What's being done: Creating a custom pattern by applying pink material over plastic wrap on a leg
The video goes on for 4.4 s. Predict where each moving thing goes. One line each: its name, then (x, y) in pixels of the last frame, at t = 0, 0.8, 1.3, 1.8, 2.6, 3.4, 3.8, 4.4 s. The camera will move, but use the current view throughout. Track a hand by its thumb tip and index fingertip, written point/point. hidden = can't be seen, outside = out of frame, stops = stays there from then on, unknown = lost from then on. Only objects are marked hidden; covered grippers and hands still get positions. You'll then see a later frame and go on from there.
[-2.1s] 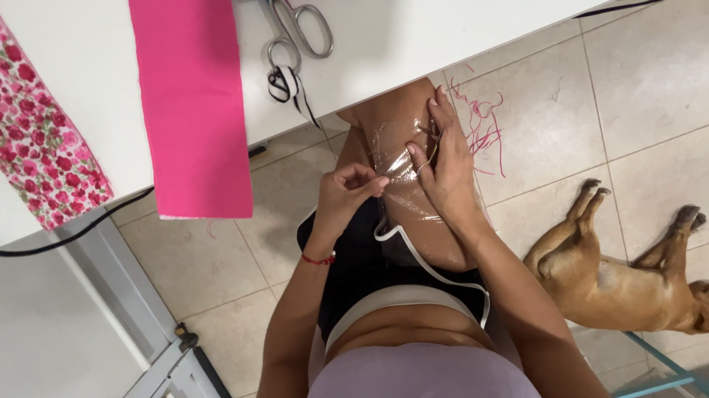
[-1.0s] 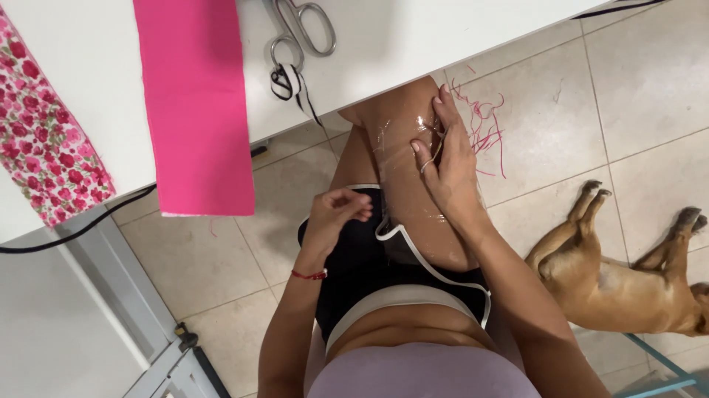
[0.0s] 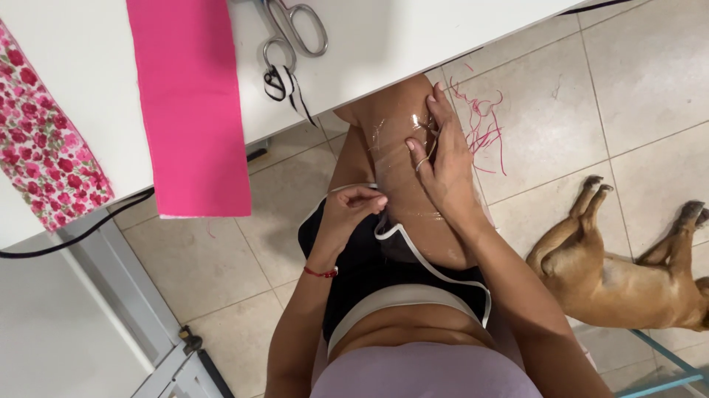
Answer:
left hand: (387, 200)/(384, 197) (383, 201)/(385, 194) (386, 209)/(384, 207) (304, 182)/(326, 202) (383, 240)/(380, 240) (382, 235)/(382, 232) (355, 215)/(361, 216) (380, 228)/(377, 232)

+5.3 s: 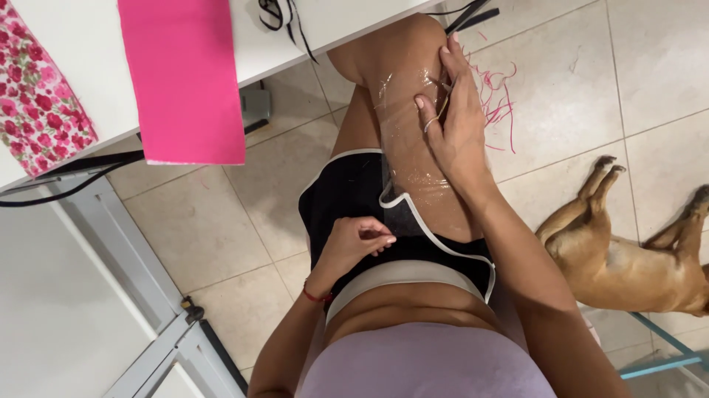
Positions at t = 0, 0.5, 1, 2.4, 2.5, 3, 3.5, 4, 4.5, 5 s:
clear plastic sheet: (432, 151) (434, 152) (434, 150) (435, 147) (437, 148) (439, 143) (438, 143) (440, 140) stops
left hand: (396, 238)/(392, 241) (372, 213)/(368, 219) (394, 233)/(383, 238) (359, 120)/(363, 111) (386, 114)/(386, 104) (344, 86)/(376, 101) (373, 85)/(375, 80) (390, 81)/(383, 69) (358, 61)/(353, 62) (341, 79)/(337, 84)

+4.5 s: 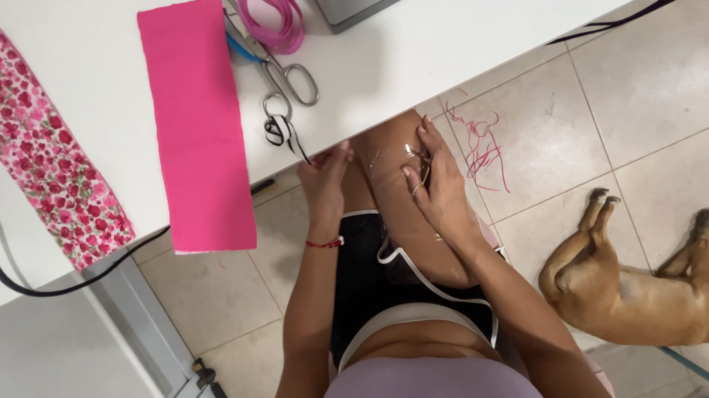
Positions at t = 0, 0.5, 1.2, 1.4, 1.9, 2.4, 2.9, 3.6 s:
clear plastic sheet: (424, 209) (424, 207) (424, 209) (424, 208) (423, 209) (421, 212) (424, 216) (413, 240)
left hand: (349, 144)/(345, 144) (335, 160)/(332, 163) (369, 174)/(362, 167) (378, 178)/(367, 166) (343, 170)/(338, 165) (332, 208)/(317, 184) (400, 238)/(403, 234) (339, 292)/(338, 264)
right hand: (400, 168)/(418, 129) (401, 167)/(418, 129) (401, 167)/(418, 129) (401, 167)/(418, 130) (400, 168)/(417, 131) (399, 172)/(417, 134) (401, 172)/(419, 134) (500, 178)/(475, 164)

